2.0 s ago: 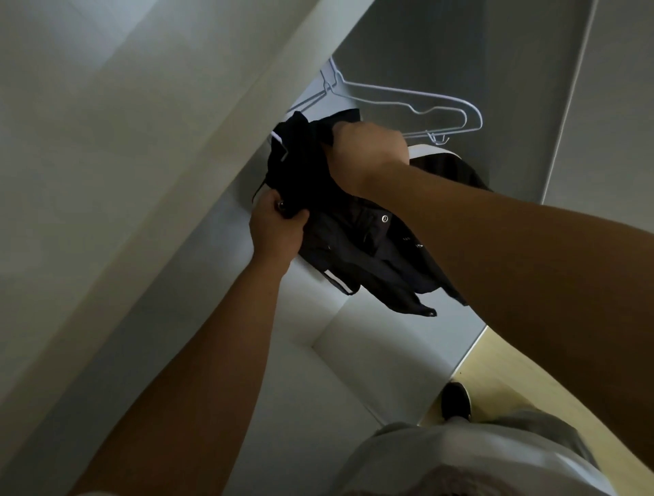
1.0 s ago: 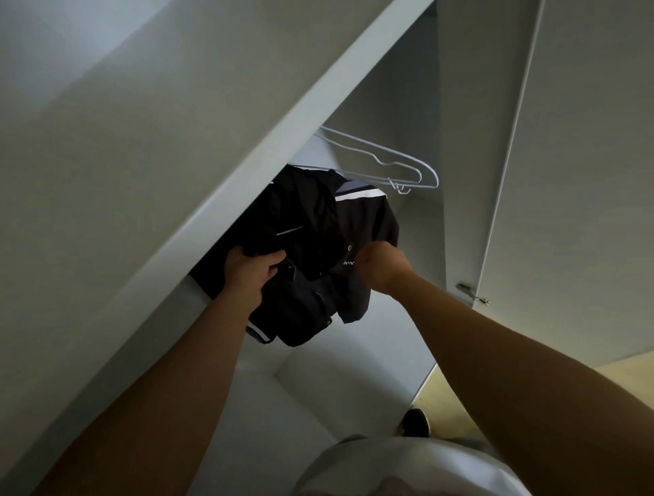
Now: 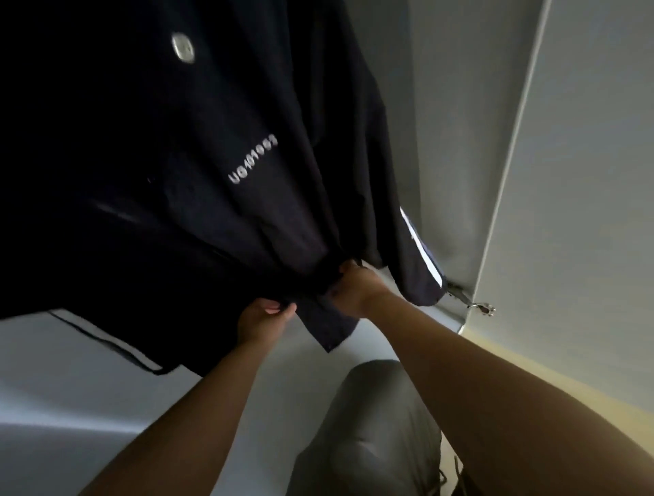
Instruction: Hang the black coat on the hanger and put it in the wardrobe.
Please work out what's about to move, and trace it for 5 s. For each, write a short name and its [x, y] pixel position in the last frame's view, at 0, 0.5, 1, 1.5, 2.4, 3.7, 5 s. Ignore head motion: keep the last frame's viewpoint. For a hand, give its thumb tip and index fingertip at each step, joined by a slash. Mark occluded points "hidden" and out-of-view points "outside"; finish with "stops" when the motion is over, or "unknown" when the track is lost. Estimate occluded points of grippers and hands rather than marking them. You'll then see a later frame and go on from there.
black coat with white stripes: [204, 164] [202, 197] [226, 213] [241, 223] [219, 227] [214, 235] [200, 221]
left hand: [294, 307]/[284, 314] [305, 293]/[295, 285] [306, 268]/[299, 261] [353, 275]/[354, 279] [326, 318]/[323, 297] [295, 301]/[312, 284] [233, 361]/[238, 351]
right hand: [334, 292]/[342, 276] [316, 314]/[326, 293] [315, 310]/[335, 291] [364, 287]/[362, 286] [338, 326]/[343, 347] [357, 355]/[355, 365] [298, 381]/[296, 381]

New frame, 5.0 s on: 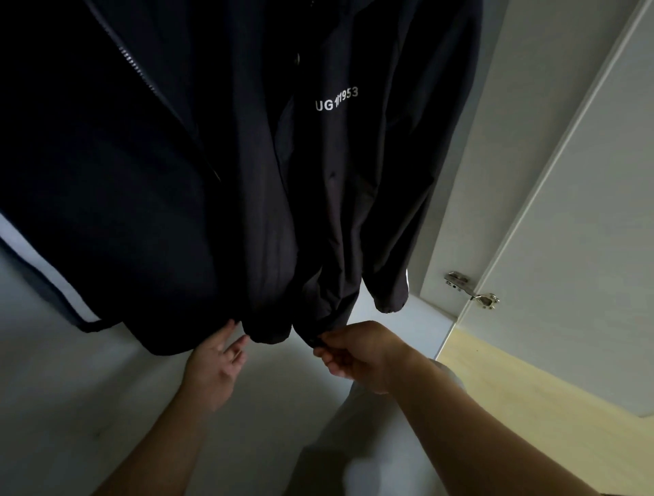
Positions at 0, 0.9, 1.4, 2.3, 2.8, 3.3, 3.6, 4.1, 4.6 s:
black coat with white stripes: [230, 153] [253, 139] [283, 146] [257, 148] [258, 152] [259, 152] [264, 153] [261, 150] [270, 160]
left hand: [232, 327]/[236, 318] [235, 324]/[233, 324] [302, 303]/[302, 321] [296, 304]/[300, 303] [298, 307]/[298, 309] [298, 309]/[300, 314] [300, 313]/[302, 320] [295, 327]/[295, 331] [287, 357]/[289, 361]
right hand: [323, 343]/[317, 347] [327, 307]/[329, 299] [324, 330]/[319, 326] [311, 328]/[310, 319] [312, 329]/[317, 322] [316, 322]/[322, 333] [317, 320]/[321, 330] [309, 332]/[313, 337] [300, 328]/[311, 329]

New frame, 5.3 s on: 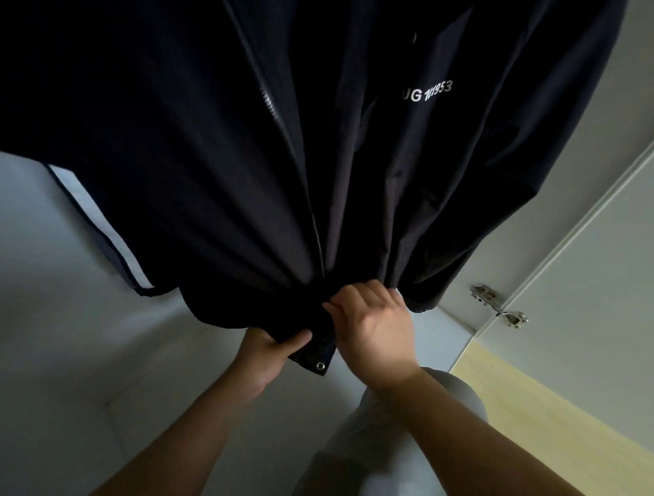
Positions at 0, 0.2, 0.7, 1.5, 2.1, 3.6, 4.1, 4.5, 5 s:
black coat with white stripes: [312, 148] [315, 142] [318, 136] [316, 124] [312, 115] [281, 48] [284, 24] [282, 19] outside
left hand: [312, 336]/[302, 317] [305, 319]/[298, 317] [325, 259]/[310, 282] [317, 313]/[297, 307] [319, 279]/[299, 296] [328, 205]/[305, 224] [342, 162]/[315, 175] [332, 148]/[308, 172] [331, 135]/[302, 164]
right hand: [332, 299]/[342, 308] [332, 292]/[339, 302] [332, 307]/[333, 296] [329, 298]/[336, 297] [343, 284]/[349, 266] [354, 154]/[374, 156] [365, 113]/[379, 123] [358, 111]/[380, 123] outside

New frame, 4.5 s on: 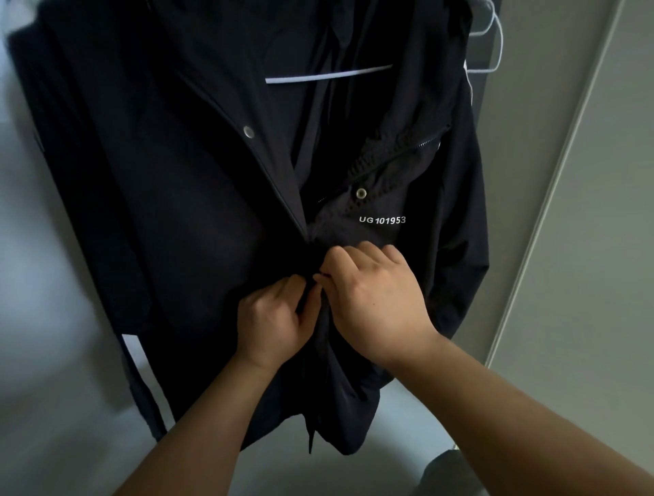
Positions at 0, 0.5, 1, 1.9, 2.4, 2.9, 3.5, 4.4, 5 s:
black coat with white stripes: [276, 220] [279, 207] [279, 209] [309, 189] [306, 191] [316, 186] [295, 193] [301, 180] [301, 183]
left hand: [311, 282]/[295, 298] [309, 275]/[291, 293] [315, 219]/[301, 237] [316, 159]/[306, 184] [316, 70]/[282, 102] [321, 84]/[290, 103] outside outside outside
right hand: [324, 269]/[337, 275] [327, 217]/[338, 219] [336, 206]/[351, 223] [353, 55]/[377, 71] outside outside [347, 14]/outside outside outside/[302, 7]

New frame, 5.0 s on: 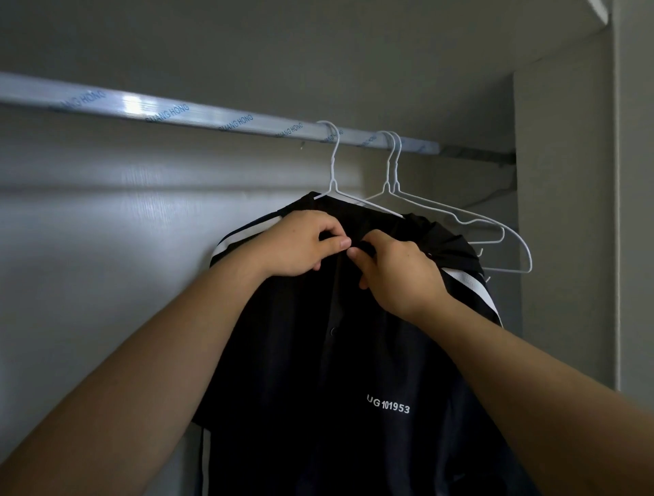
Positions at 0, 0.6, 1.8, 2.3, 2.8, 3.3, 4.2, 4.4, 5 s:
black coat with white stripes: [353, 363] [363, 363] [358, 366] [366, 369] [361, 375] [354, 375] [350, 377] [354, 376] [381, 365]
left hand: [350, 239]/[347, 247] [350, 241]/[353, 240] [348, 240]/[348, 241] [339, 319]/[319, 307] [342, 337]/[338, 347] [336, 324]/[323, 299] [319, 305]/[307, 299] [319, 306]/[319, 324] [343, 320]/[334, 321]
right hand: [350, 246]/[361, 250] [356, 240]/[357, 249] [357, 259]/[367, 241] [356, 324]/[368, 321] [351, 319]/[349, 320] [341, 322]/[342, 320] [347, 313]/[338, 328] [355, 319]/[343, 336] [322, 393]/[349, 379]

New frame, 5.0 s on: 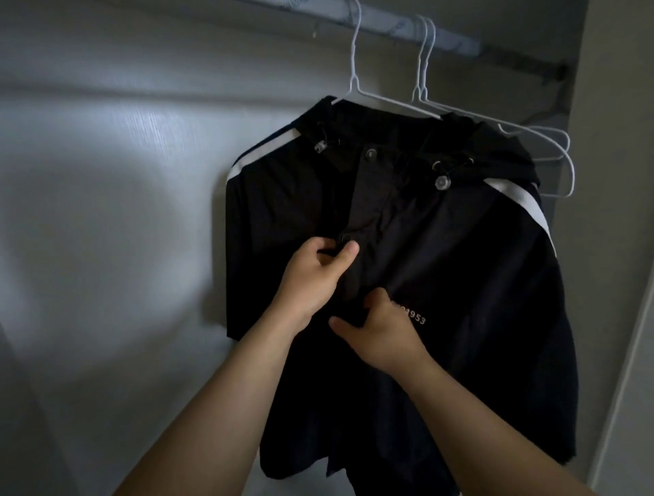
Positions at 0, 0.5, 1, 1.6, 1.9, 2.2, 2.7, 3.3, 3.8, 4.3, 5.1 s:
black coat with white stripes: [393, 291] [380, 274] [388, 299] [392, 319] [391, 319] [391, 315] [386, 315] [384, 316] [380, 317] [347, 291] [363, 294]
left hand: [356, 244]/[346, 246] [373, 310]/[360, 308] [403, 393]/[395, 377] [415, 393]/[412, 383] [415, 393]/[418, 376] [417, 393]/[422, 376] [414, 391]/[415, 375] [408, 387]/[406, 376] [402, 387]/[399, 380] [355, 345]/[349, 341] [355, 111]/[346, 98]
right hand: [331, 317]/[359, 306] [350, 432]/[361, 460] [410, 444]/[402, 463] [404, 473]/[394, 464] [410, 494]/[403, 482] [413, 488]/[399, 481] outside/[391, 486] outside/[394, 486] [394, 495]/outside [386, 396]/[393, 428] [483, 189]/[491, 196]

